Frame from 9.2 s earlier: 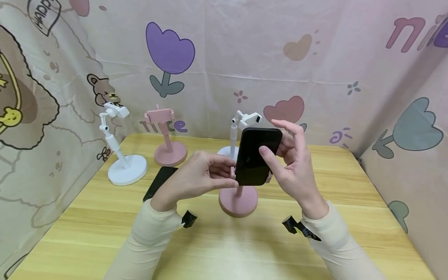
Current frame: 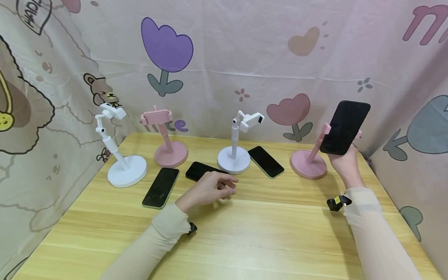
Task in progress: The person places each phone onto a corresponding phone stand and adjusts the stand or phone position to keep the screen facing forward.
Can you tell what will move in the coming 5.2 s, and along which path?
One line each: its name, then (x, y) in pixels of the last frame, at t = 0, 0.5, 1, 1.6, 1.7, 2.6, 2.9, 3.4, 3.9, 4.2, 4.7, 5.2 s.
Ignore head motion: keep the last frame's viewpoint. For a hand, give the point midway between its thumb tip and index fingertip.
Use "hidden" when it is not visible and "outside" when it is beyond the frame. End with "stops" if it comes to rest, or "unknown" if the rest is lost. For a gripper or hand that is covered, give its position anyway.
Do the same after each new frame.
white phone stand: (234, 142) (234, 142) (234, 142) (234, 142) (234, 142) (235, 141) (235, 141) (239, 146) (242, 155) (242, 160) (242, 167) (243, 172)
left hand: (232, 188) (230, 176) (222, 157) (224, 148) (225, 148) (230, 149) (232, 150) (236, 154) (238, 163) (239, 168) (239, 174) (239, 180)

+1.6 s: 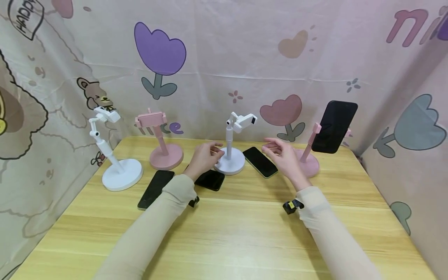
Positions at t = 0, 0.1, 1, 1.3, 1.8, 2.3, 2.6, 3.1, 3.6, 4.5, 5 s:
white phone stand: (229, 142) (229, 142) (230, 142) (230, 142) (233, 147) (236, 155) (236, 160) (236, 167) (237, 172) stops
left hand: (219, 150) (220, 150) (225, 150) (226, 151) (230, 155) (233, 163) (233, 168) (233, 174) (234, 180) (233, 179) (231, 177)
right hand: (259, 144) (254, 143) (227, 135) (227, 136) (230, 140) (234, 147) (235, 151) (234, 158) (235, 161) (235, 163) (241, 163)

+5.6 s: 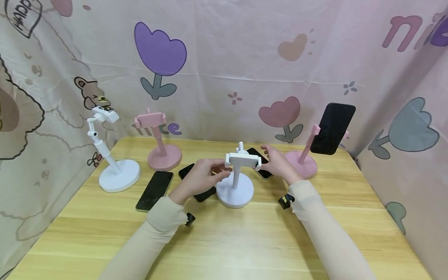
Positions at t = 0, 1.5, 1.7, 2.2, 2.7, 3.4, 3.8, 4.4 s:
green-edged smartphone: (261, 163) (256, 166) (255, 166) (258, 164) (258, 163) (260, 161) (260, 157) (255, 154)
left hand: (227, 173) (219, 161) (219, 160) (222, 162) (223, 162) (224, 165) stops
right hand: (254, 156) (255, 161) (255, 161) (259, 162) (259, 158) (262, 153) (263, 148) (268, 143)

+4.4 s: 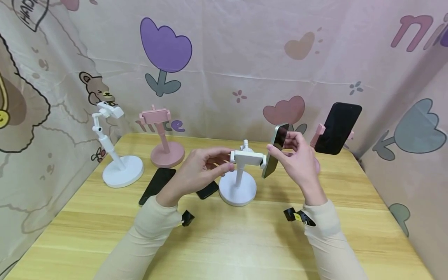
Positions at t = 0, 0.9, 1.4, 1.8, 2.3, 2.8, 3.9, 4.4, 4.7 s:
green-edged smartphone: (276, 150) (286, 150) (289, 148) (285, 144) (283, 141) (280, 139) (276, 135) stops
right hand: (272, 142) (282, 138) (285, 135) (279, 130) (280, 127) (278, 125) (274, 125) (269, 126) (269, 126)

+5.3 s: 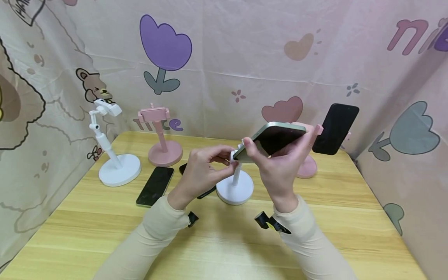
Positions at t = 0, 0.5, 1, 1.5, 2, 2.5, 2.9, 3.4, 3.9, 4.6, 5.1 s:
green-edged smartphone: (270, 139) (269, 140) (266, 139) (264, 140) (262, 142) (261, 145) (261, 144) (262, 142) (257, 139) (255, 136) (254, 137)
right hand: (269, 126) (261, 129) (256, 133) (253, 134) (251, 138) (250, 141) (250, 140) (249, 138) (264, 120) (258, 116) (257, 116)

